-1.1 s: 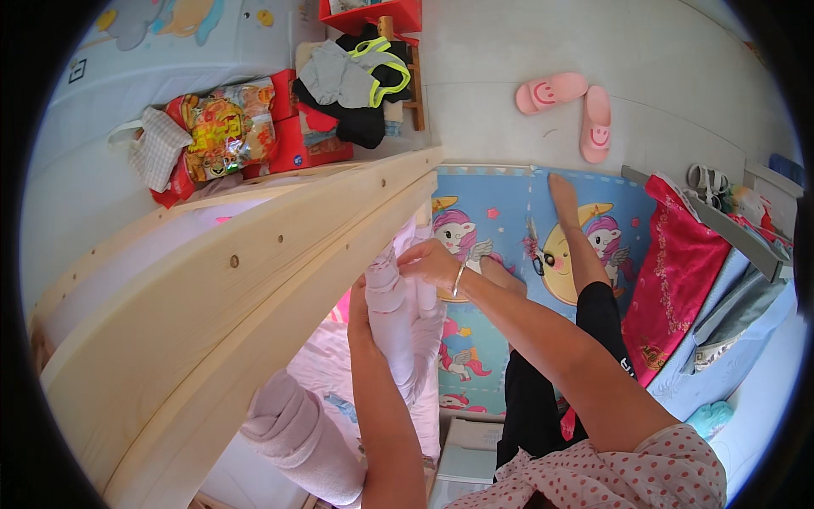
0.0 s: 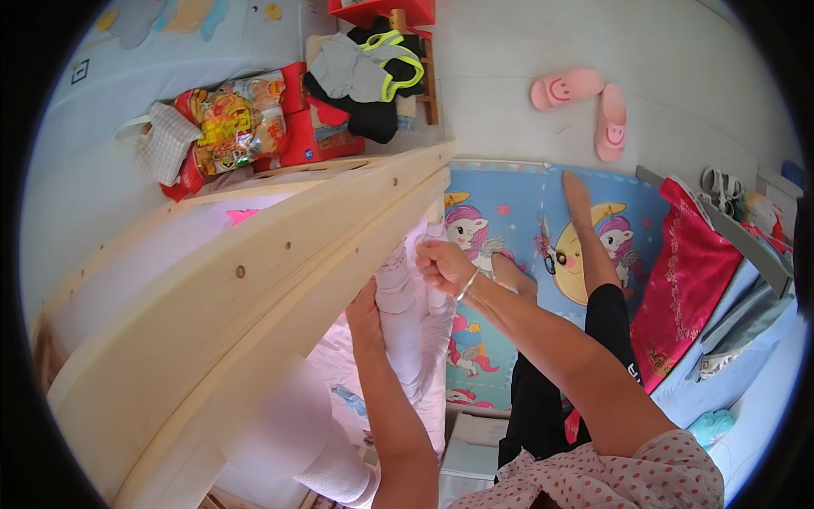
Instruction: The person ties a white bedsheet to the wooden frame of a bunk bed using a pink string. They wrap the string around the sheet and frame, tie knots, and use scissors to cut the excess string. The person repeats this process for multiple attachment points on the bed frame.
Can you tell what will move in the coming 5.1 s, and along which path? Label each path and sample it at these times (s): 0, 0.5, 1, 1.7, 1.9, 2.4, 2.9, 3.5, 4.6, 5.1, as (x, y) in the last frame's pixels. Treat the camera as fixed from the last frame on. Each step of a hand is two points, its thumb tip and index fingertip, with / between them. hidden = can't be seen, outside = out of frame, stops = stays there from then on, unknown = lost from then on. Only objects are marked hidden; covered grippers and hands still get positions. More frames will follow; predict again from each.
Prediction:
left hand: (371, 280)/(377, 273) (355, 261)/(357, 268) (360, 258)/(359, 260) (361, 257)/(361, 255) (365, 267)/(362, 258) stops
right hand: (417, 254)/(425, 257) (408, 248)/(424, 250) (412, 241)/(425, 242) (381, 227)/(379, 227) (371, 231)/(367, 230) (382, 249)/(371, 242) (402, 268)/(378, 240) (384, 267)/(368, 246) (390, 265)/(385, 265) (381, 271)/(374, 272)

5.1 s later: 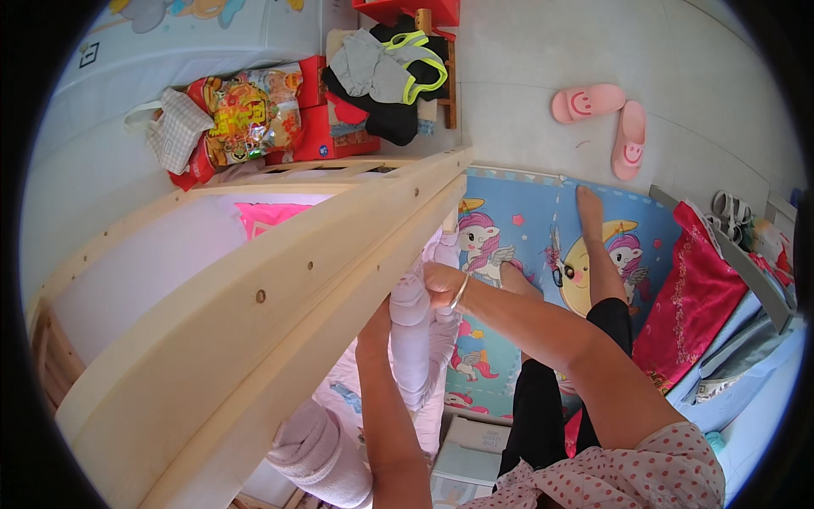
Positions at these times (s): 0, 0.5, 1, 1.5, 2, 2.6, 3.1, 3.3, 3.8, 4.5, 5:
black-handled scissors: (556, 267) (556, 267) (556, 267) (556, 267) (556, 267) (556, 267) (556, 267) (559, 267) (562, 262) (565, 276) (545, 308)
left hand: (386, 283)/(378, 270) (386, 281)/(379, 270) (380, 294)/(379, 298) (376, 267)/(373, 259) (408, 330)/(413, 327) (446, 313)/(438, 308) (432, 285)/(419, 282) (411, 281)/(392, 278) (529, 259)/(525, 251) (553, 244)/(559, 248) (522, 267)/(527, 264)
right hand: (393, 279)/(386, 279) (392, 272)/(390, 274) (428, 281)/(431, 285) (446, 269)/(447, 275) (520, 258)/(523, 265) (569, 277)/(572, 275) (555, 278)/(566, 273) (555, 274)/(566, 266) (572, 257)/(576, 243) (596, 254)/(600, 250) (536, 309)/(530, 297)

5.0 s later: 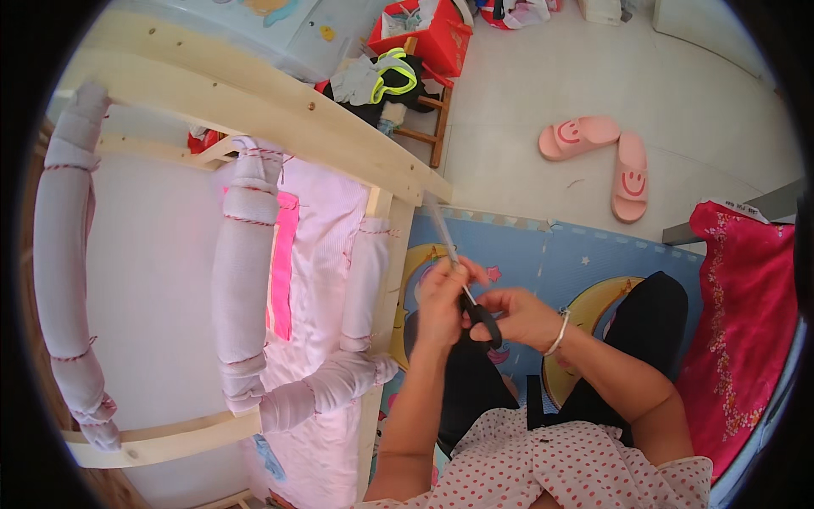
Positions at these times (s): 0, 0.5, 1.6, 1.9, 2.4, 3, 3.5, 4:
black-handled scissors: (466, 293) (409, 280) (319, 252) (384, 284) (589, 195) (541, 239) (546, 265) (548, 264)
left hand: (459, 268)/(470, 268) (285, 212)/(291, 206) (284, 240)/(283, 211) (335, 220)/(338, 215) (521, 316)/(528, 321) (546, 241)/(558, 248) (566, 264)/(570, 271) (566, 280)/(566, 279)
right hand: (472, 334)/(469, 321) (418, 313)/(429, 340) (312, 240)/(325, 274) (379, 307)/(397, 317) (582, 204)/(593, 220) (559, 274)/(562, 267) (558, 241)/(552, 258) (537, 236)/(531, 261)

